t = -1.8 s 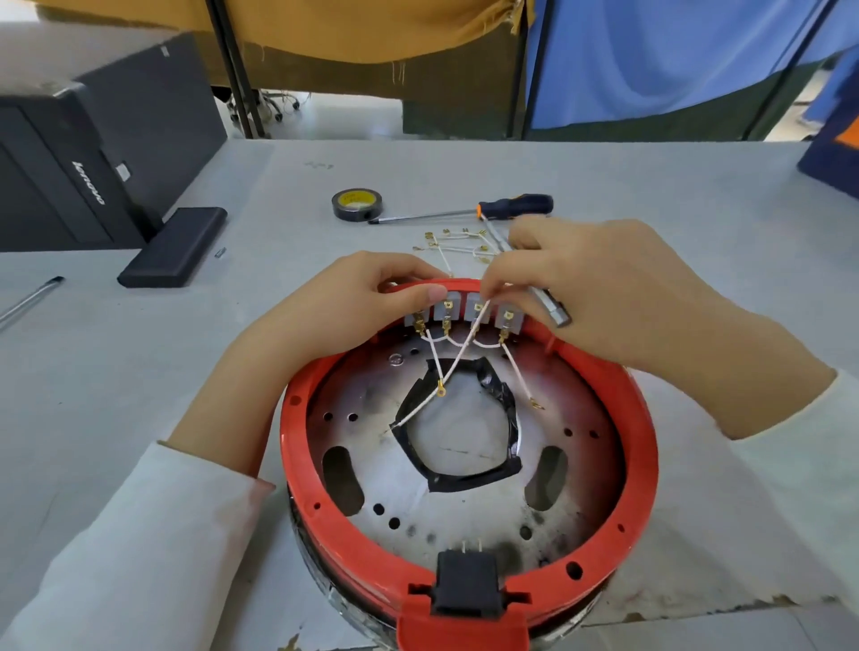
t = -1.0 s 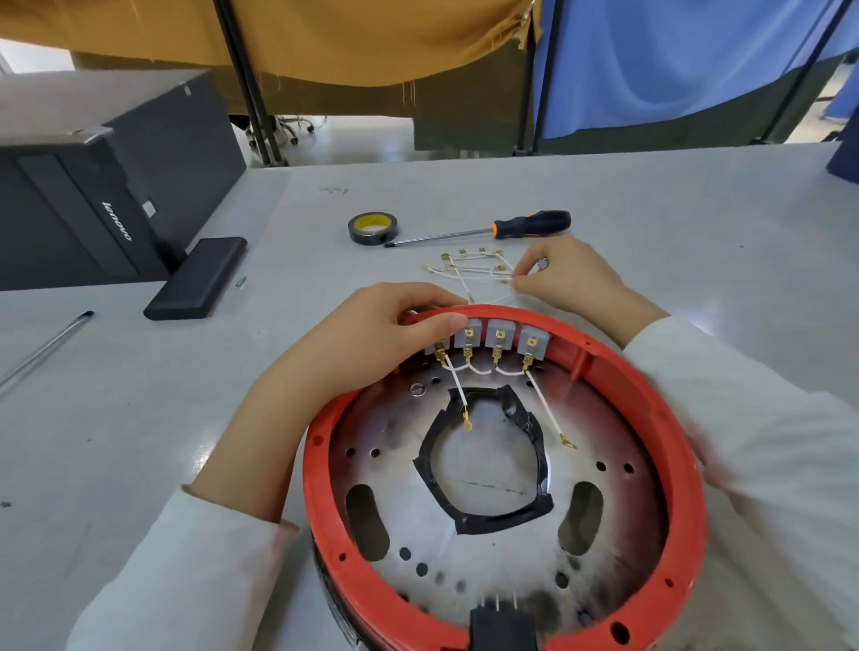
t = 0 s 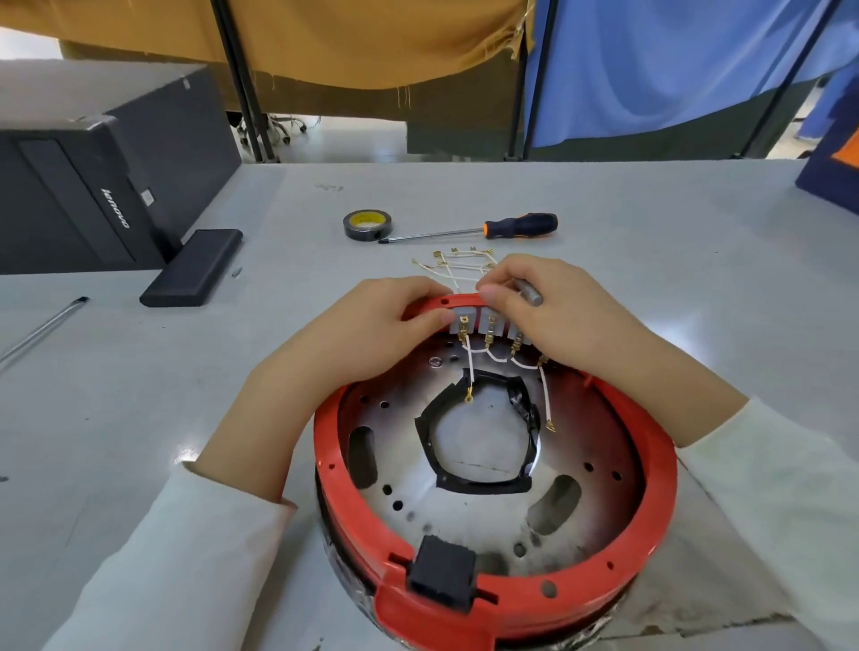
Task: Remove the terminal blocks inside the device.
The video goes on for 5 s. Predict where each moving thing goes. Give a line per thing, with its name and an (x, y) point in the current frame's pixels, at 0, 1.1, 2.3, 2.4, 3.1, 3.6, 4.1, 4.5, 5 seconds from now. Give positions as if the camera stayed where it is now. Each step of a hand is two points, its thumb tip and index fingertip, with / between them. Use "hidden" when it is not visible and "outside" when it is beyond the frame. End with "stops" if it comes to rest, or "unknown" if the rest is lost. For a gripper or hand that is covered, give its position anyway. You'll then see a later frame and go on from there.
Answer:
slim silver precision screwdriver: (523, 291) (523, 289) (521, 278) (521, 276) (522, 268) (529, 262) (517, 262) (519, 267) (521, 270)
left hand: (450, 306)/(461, 296) (446, 305)/(464, 291) (446, 304)/(465, 293) (447, 304)/(466, 293) (446, 304)/(465, 293) (451, 287)/(467, 271) (466, 310)/(471, 313) (460, 306)/(462, 309) (459, 307)/(464, 308)
right hand: (480, 283)/(477, 289) (466, 283)/(505, 296) (477, 283)/(506, 290) (478, 284)/(504, 291) (483, 259)/(516, 281) (483, 232)/(520, 264) (475, 232)/(514, 262) (470, 235)/(506, 270) (471, 243)/(526, 273)

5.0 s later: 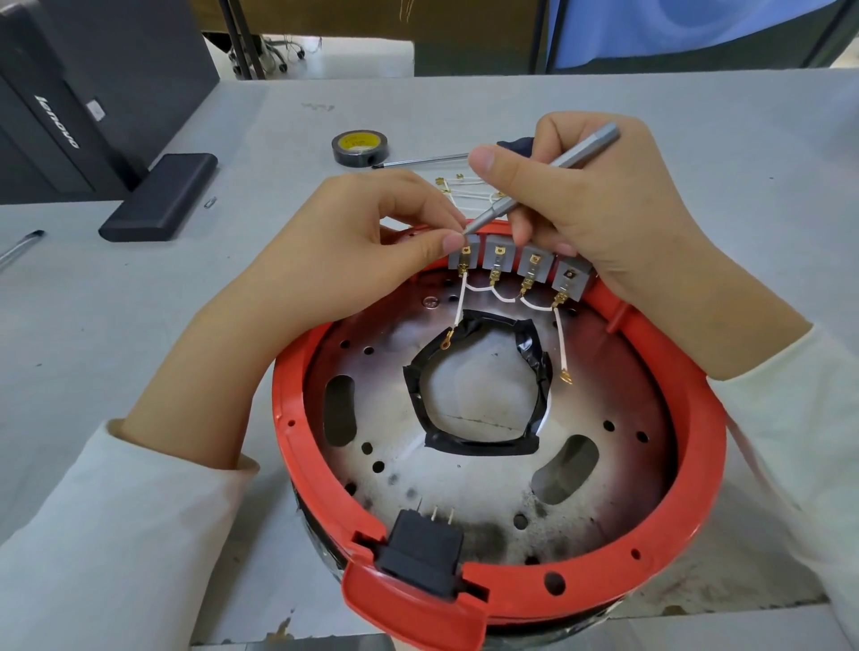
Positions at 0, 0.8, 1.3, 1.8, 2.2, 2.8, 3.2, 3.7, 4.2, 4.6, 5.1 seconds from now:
round red-rimmed cooker base: (498, 413) (501, 413) (501, 413) (495, 410) (494, 408) (495, 409) (499, 410) (500, 409) (497, 407) (529, 406) (542, 395)
slim silver precision screwdriver: (540, 180) (544, 196) (534, 197) (530, 190) (532, 191) (523, 187) (526, 198) (527, 196) (543, 192) (553, 221) (463, 164)
left hand: (459, 234)/(465, 235) (443, 230)/(471, 209) (442, 233)/(470, 211) (440, 232)/(471, 213) (442, 231)/(470, 212) (442, 231)/(470, 212) (439, 232)/(467, 212) (439, 231)/(467, 211) (433, 231)/(460, 198) (420, 238)/(448, 219) (426, 246)/(462, 232)
right hand: (474, 144)/(546, 183) (501, 199)/(531, 207) (482, 200)/(509, 211) (494, 194)/(515, 204) (489, 195)/(513, 207) (488, 194)/(512, 203) (468, 189)/(512, 206) (483, 197)/(506, 211) (488, 176)/(524, 196) (490, 193)/(538, 220) (398, 160)/(431, 191)

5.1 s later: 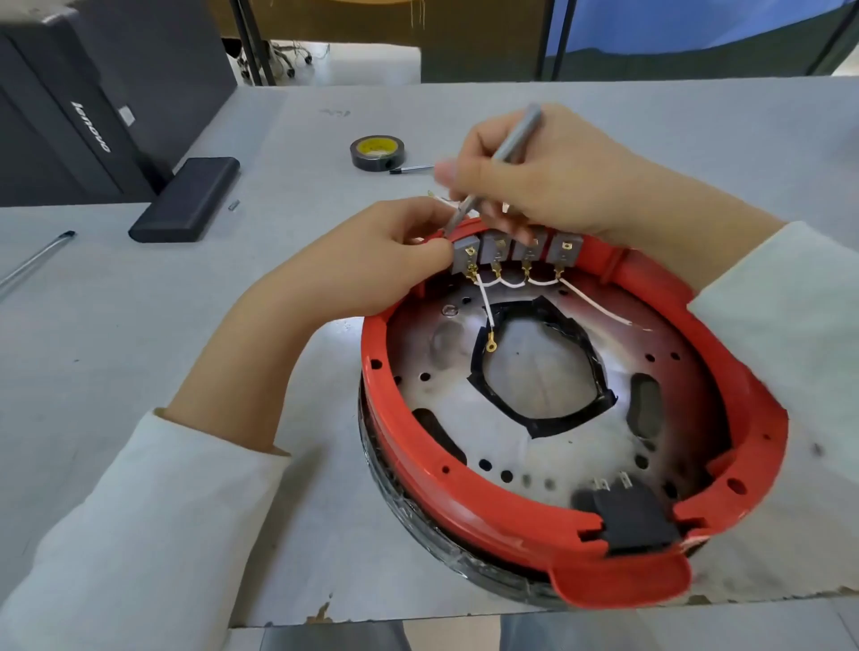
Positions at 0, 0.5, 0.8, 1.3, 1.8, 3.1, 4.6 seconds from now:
slim silver precision screwdriver: (491, 169) (481, 198) (479, 205) (473, 210) (471, 206) (515, 321) (563, 149)
short white wire with brass ring terminal: (487, 310) (487, 310) (487, 310) (487, 310) (487, 310) (520, 373) (528, 190)
left hand: (451, 248)/(486, 234) (453, 243)/(490, 249) (452, 243)/(478, 256) (452, 243)/(476, 255) (452, 243)/(485, 252) (451, 247)/(490, 219) (467, 222)/(486, 205)
right hand: (429, 165)/(459, 195) (425, 163)/(475, 211) (418, 173)/(481, 209) (416, 180)/(469, 221) (414, 175)/(466, 223) (548, 350)/(537, 350) (537, 193)/(537, 163)

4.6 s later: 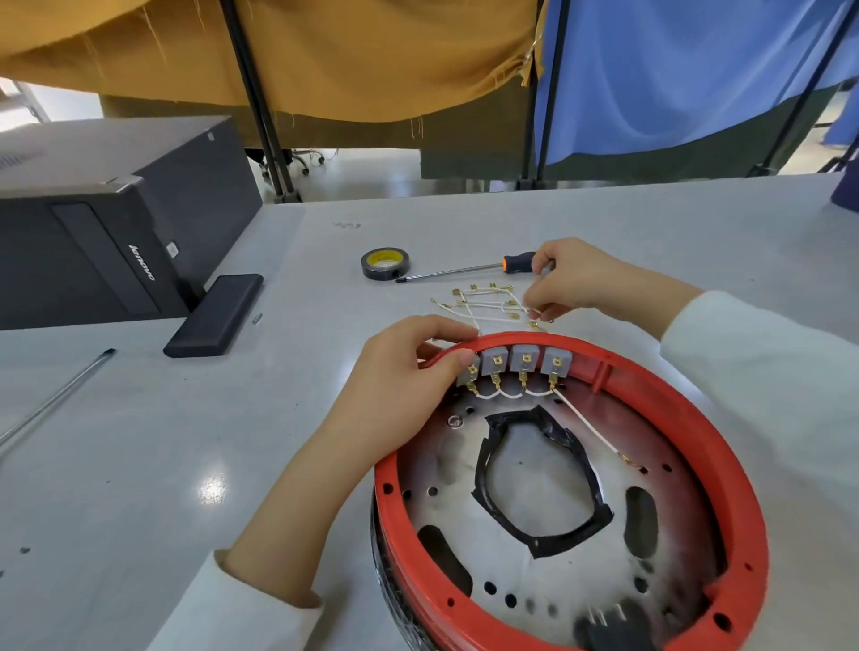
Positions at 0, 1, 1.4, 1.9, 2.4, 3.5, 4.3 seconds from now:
round red-rimmed cooker base: (566, 503) (524, 493) (531, 506) (534, 516) stops
slim silver precision screwdriver: (548, 268) (555, 319) (523, 320) (538, 337) (521, 343) (519, 340) (510, 333)
right hand: (528, 304)/(526, 279) (515, 247)/(498, 350) (459, 305)/(516, 325) (474, 336)/(528, 336) (471, 333)/(514, 341) (473, 318)/(520, 340) (465, 314)/(517, 331)

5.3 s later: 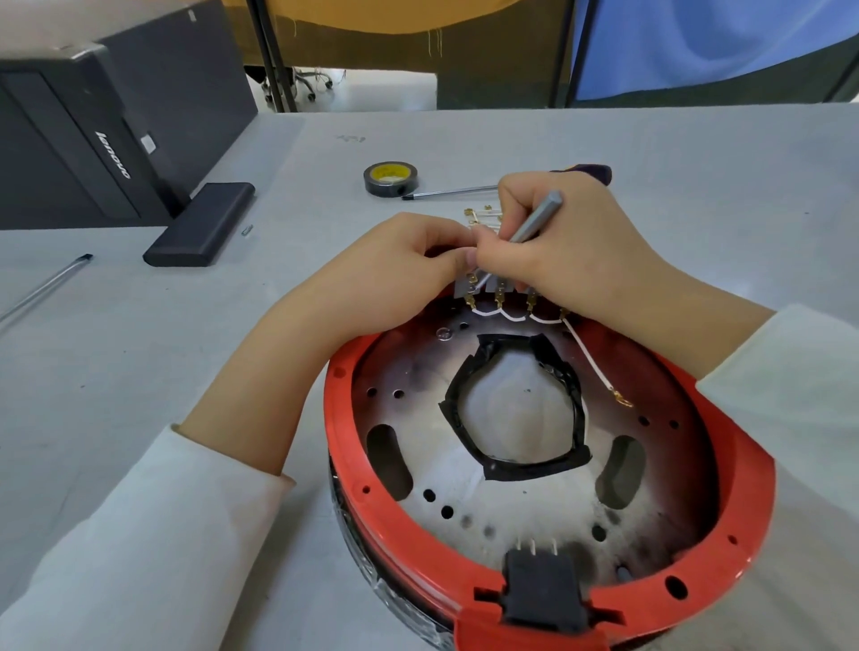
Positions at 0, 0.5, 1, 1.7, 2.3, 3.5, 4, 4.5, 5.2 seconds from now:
slim silver precision screwdriver: (518, 240) (506, 237) (520, 240) (511, 231) (521, 237) (518, 226) (513, 223) (524, 213) (513, 225)
right hand: (471, 238)/(521, 243) (469, 233)/(507, 241) (476, 219)/(521, 243) (474, 224)/(516, 236) (474, 226)/(515, 247) (485, 236)/(520, 241) (488, 228)/(520, 233) (496, 218)/(528, 225) (488, 229)/(516, 238)

